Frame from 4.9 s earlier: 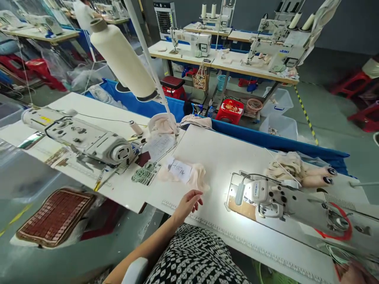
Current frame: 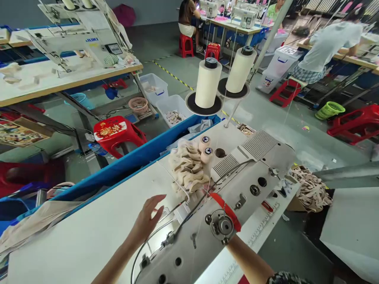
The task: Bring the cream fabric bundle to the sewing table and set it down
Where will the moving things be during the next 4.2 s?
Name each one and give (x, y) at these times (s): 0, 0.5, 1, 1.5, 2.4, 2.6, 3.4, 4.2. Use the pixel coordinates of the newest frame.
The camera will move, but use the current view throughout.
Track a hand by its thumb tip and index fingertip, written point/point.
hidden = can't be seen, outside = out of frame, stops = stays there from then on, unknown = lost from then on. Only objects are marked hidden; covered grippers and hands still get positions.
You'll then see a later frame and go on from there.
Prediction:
cream fabric bundle: (186, 156) (186, 156) (186, 156) (186, 156) (187, 151) (151, 159) outside outside
left hand: (162, 205)/(165, 197) (181, 190)/(183, 177) (180, 192)/(187, 181) (163, 173)/(166, 170) (175, 151)/(174, 152) (138, 159)/(130, 159) outside unknown

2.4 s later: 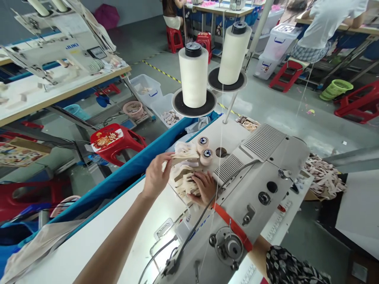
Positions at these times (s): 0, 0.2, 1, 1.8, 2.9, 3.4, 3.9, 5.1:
cream fabric bundle: (184, 156) (143, 172) outside outside hidden hidden outside outside
left hand: (170, 159)/(169, 160) (125, 177)/(120, 176) outside unknown
right hand: (188, 193)/(191, 177) (187, 189)/(189, 174) outside outside unknown

